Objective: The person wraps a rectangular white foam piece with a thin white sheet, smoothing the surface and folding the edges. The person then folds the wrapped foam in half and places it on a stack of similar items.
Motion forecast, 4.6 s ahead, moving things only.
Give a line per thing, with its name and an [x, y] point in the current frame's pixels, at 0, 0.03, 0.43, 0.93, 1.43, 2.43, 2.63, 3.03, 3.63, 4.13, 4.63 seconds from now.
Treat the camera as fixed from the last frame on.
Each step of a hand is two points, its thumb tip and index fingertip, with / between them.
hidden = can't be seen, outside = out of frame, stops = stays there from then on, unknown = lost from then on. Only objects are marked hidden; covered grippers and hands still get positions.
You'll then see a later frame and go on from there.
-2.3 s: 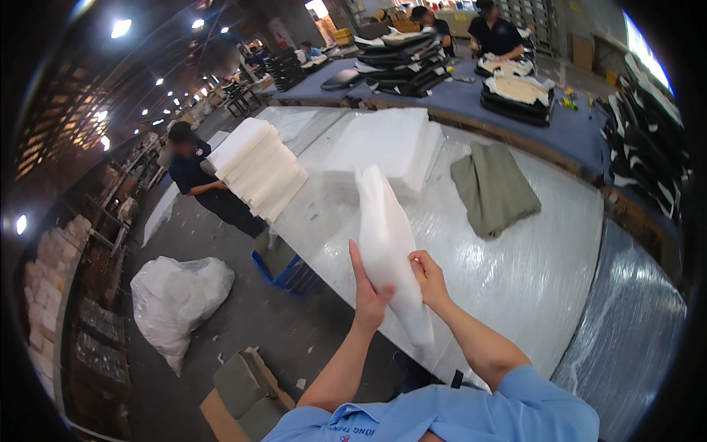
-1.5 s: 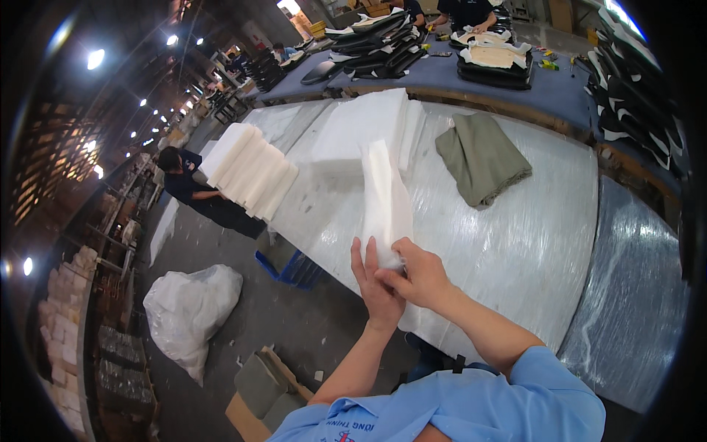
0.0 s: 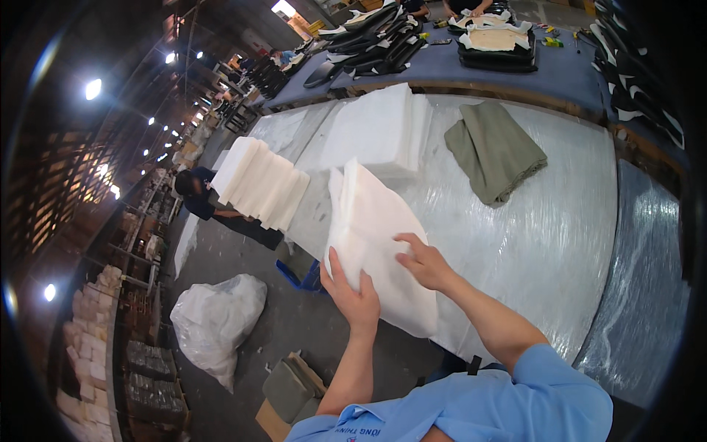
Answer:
white foam piece wrapped in thin white sheet: [378, 245] [378, 245] [399, 232] [409, 224] [401, 244] [418, 226] [417, 225] [433, 246] [420, 242] [440, 230] [454, 272]
left hand: [366, 267]/[337, 243] [365, 269]/[335, 245] [387, 275]/[354, 251] [377, 261]/[347, 239] [336, 232]/[307, 213] [384, 221]/[351, 194] [425, 254]/[378, 228] [440, 325]/[416, 288] [432, 298]/[435, 261] [454, 252]/[464, 240] [448, 264]/[459, 242]
right hand: [412, 254]/[414, 250] [399, 254]/[401, 249] [424, 223]/[427, 226] [451, 256]/[456, 263] [584, 355]/[583, 357] [589, 371]/[595, 366] [549, 292]/[550, 275] [458, 243]/[446, 224] [444, 252]/[436, 230] [431, 313]/[470, 262] [466, 315]/[473, 264]

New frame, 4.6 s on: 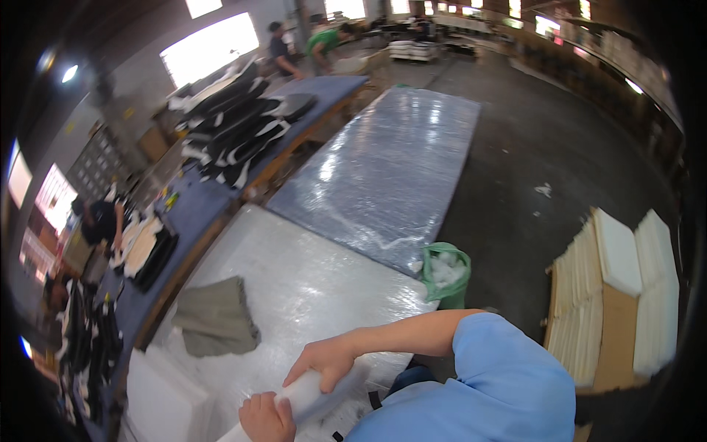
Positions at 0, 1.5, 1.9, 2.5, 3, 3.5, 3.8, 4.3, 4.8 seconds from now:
white foam piece wrapped in thin white sheet: [289, 402] [312, 410] [316, 410] [297, 426] [286, 434] [283, 437] [289, 437] [284, 434] outside
left hand: [283, 407]/[266, 393] [291, 406]/[288, 400] [289, 403]/[288, 403] [291, 407]/[293, 410] outside/[266, 425] [285, 433]/[273, 423] [283, 427]/[279, 429] [279, 432]/[268, 423] outside
right hand: [326, 394]/[283, 385] [295, 399]/[305, 391] [299, 403]/[310, 389] [306, 410]/[310, 397] [311, 393]/[321, 389] [301, 426]/[296, 413] [296, 415]/[306, 408] [289, 418]/[297, 407] [288, 414]/[299, 403]

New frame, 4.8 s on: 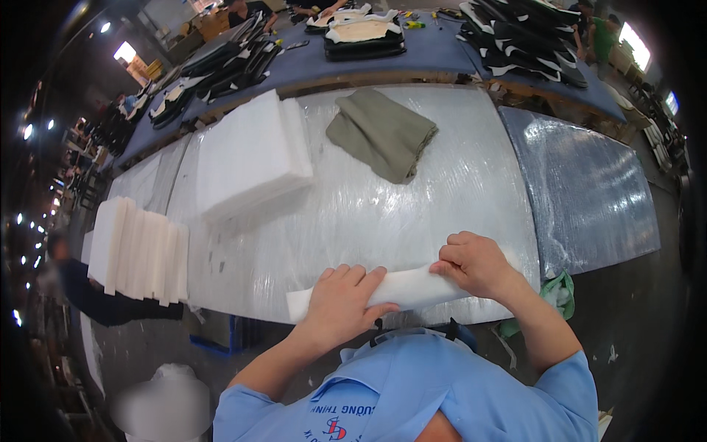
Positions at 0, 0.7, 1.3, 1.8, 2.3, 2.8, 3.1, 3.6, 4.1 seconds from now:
white foam piece wrapped in thin white sheet: [400, 290] [395, 301] [389, 292] [388, 288] [386, 285] [388, 291] [390, 293] [381, 289] [400, 301]
left hand: [391, 307]/[380, 272] [381, 287]/[378, 285] [356, 290]/[358, 279] [326, 287]/[324, 273] [331, 294]/[322, 285] [331, 286]/[330, 279] [332, 274]/[336, 278] [305, 271]/[304, 267] [373, 314]/[339, 301]
right hand: [435, 264]/[449, 266] [396, 281]/[408, 280] [379, 279]/[389, 270] [371, 268]/[385, 269] [363, 273]/[372, 264] [344, 285]/[358, 274] [342, 282]/[359, 275] [346, 280]/[365, 268] [335, 285]/[355, 290]

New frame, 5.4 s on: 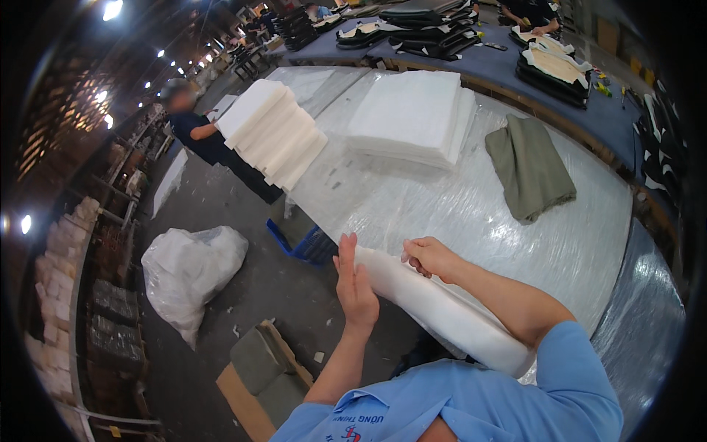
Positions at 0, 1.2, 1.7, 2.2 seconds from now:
white foam piece wrapped in thin white sheet: [439, 309] [439, 310] [446, 315] [452, 299]
left hand: [366, 270]/[351, 238] [406, 256]/[395, 271] [434, 273]/[437, 259] [447, 257]/[434, 266]
right hand: [400, 245]/[400, 262] [426, 259]/[429, 272] [428, 275]/[435, 287] [457, 304]/[473, 293]

